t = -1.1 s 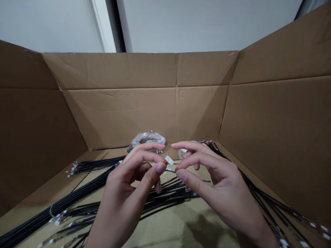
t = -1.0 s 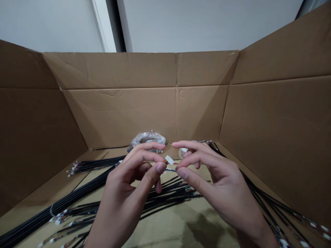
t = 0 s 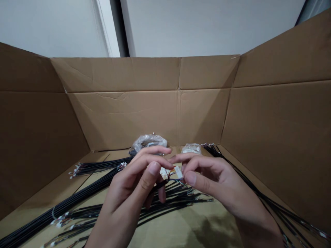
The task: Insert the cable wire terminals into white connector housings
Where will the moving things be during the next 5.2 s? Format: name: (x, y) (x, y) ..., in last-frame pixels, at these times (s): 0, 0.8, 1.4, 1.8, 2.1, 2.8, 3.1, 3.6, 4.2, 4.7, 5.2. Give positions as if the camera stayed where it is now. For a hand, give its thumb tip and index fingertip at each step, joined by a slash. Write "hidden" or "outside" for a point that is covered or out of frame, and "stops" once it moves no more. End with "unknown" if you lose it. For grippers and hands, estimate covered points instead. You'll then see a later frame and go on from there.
black cable with colored wires and white connector: (172, 175) (174, 171) (177, 176) (181, 179) (182, 180) (178, 177) (177, 181) (169, 174) (165, 175) (172, 176) (181, 175)
left hand: (159, 160)/(174, 172) (166, 173)/(166, 179) (174, 182)/(181, 188) (169, 183)/(176, 194) (178, 184)/(185, 188) (177, 182)/(180, 197) (175, 181)/(170, 206) (168, 176)/(157, 184) (167, 177)/(154, 179) (169, 179)/(160, 156) (183, 178)/(177, 155)
right hand: (176, 172)/(182, 188) (178, 164)/(182, 176) (187, 175)/(187, 182) (192, 188)/(191, 190) (198, 192)/(192, 191) (192, 172)/(189, 182) (189, 172)/(186, 182) (183, 171)/(185, 181) (161, 200)/(169, 205) (189, 159)/(181, 160) (187, 174)/(183, 181)

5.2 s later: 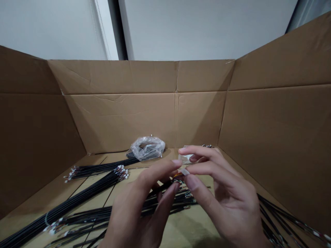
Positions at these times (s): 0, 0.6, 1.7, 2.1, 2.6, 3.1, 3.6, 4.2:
black cable with colored wires and white connector: (177, 176) (174, 175) (173, 176) (173, 176) (171, 182) (169, 184) stops
left hand: (180, 179)/(174, 157) (167, 177)/(173, 164) (165, 182)/(172, 166) (161, 185)/(166, 166) (176, 186)/(184, 177) (169, 181)/(172, 185) (174, 189)/(175, 188) (171, 199)/(176, 188)
right hand: (184, 174)/(179, 182) (186, 173)/(179, 180) (184, 169)/(178, 175) (184, 169)/(180, 177) (182, 177)/(174, 184) (180, 178)/(175, 186) stops

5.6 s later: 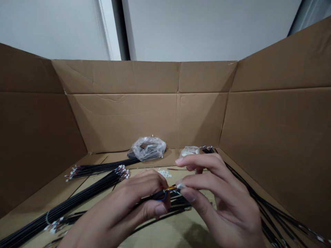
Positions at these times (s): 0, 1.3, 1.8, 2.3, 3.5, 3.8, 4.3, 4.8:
black cable with colored wires and white connector: (171, 189) (171, 170) (168, 172) (171, 166) (167, 163) (167, 163) (168, 164) (168, 167)
left hand: (166, 206)/(176, 192) (170, 176)/(166, 191) (160, 166)/(159, 183) (170, 173)/(173, 165) (162, 170)/(173, 172) (165, 173)/(174, 177) (168, 172)/(174, 181) (164, 175)/(172, 185)
right hand: (182, 183)/(180, 194) (183, 174)/(180, 179) (182, 173)/(178, 180) (187, 166)/(182, 174) (182, 174)/(176, 178) (180, 178)/(176, 180) (181, 176)/(176, 183) (183, 176)/(177, 172)

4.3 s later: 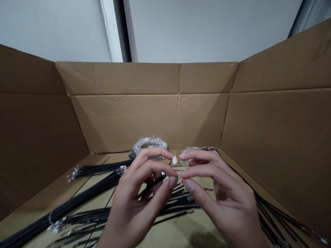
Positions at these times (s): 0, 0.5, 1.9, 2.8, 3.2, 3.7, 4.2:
black cable with colored wires and white connector: (170, 164) (170, 167) (177, 167) stops
left hand: (170, 173)/(177, 181) (167, 175)/(175, 185) (166, 165)/(172, 169) (166, 169)/(174, 175) (164, 170)/(173, 177) (163, 170)/(172, 178) (163, 168)/(173, 175)
right hand: (184, 176)/(179, 182) (185, 176)/(180, 172) (178, 159)/(181, 169) (179, 161)/(178, 166) (179, 160)/(181, 169) (178, 159)/(184, 172) (178, 160)/(186, 173)

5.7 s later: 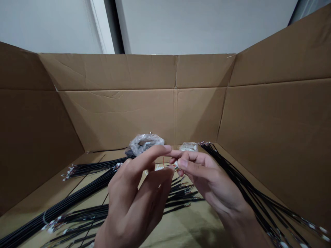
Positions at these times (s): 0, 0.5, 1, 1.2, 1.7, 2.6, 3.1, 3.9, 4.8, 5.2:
black cable with colored wires and white connector: (175, 167) (176, 167) (175, 166) (175, 166) (175, 167) (172, 167) (169, 163) (170, 163) (165, 167) (164, 167)
left hand: (159, 170)/(171, 174) (157, 172)/(169, 175) (160, 169)/(169, 172) (159, 169)/(169, 173) (160, 171)/(171, 174) (164, 164)/(171, 169) (163, 164)/(169, 166) (165, 160)/(172, 168) (162, 165)/(165, 173) (163, 166)/(165, 173)
right hand: (172, 159)/(176, 167) (173, 161)/(176, 167) (172, 163)/(166, 158) (172, 162)/(167, 158) (172, 162)/(165, 159) (169, 158)/(166, 159) (167, 156)/(162, 153) (169, 154)/(163, 152) (163, 158)/(163, 170) (162, 158)/(155, 160)

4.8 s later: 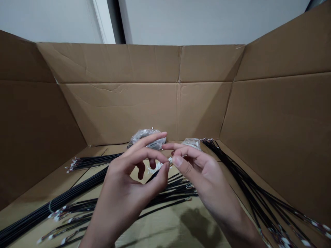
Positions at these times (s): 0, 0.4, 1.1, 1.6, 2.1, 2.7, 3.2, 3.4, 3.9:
left hand: (167, 159)/(170, 168) (168, 160)/(170, 168) (164, 164)/(166, 166) (163, 166)/(164, 173) (168, 161)/(171, 164) (167, 160)/(168, 168) (164, 161)/(165, 169) (164, 160)/(168, 162) (164, 161)/(167, 166)
right hand: (168, 152)/(168, 164) (166, 152)/(159, 154) (163, 156)/(164, 163) (165, 153)/(161, 156) (167, 152)/(161, 154) (166, 152)/(161, 153) (163, 152)/(160, 152) (163, 152)/(161, 154) (163, 154)/(164, 160)

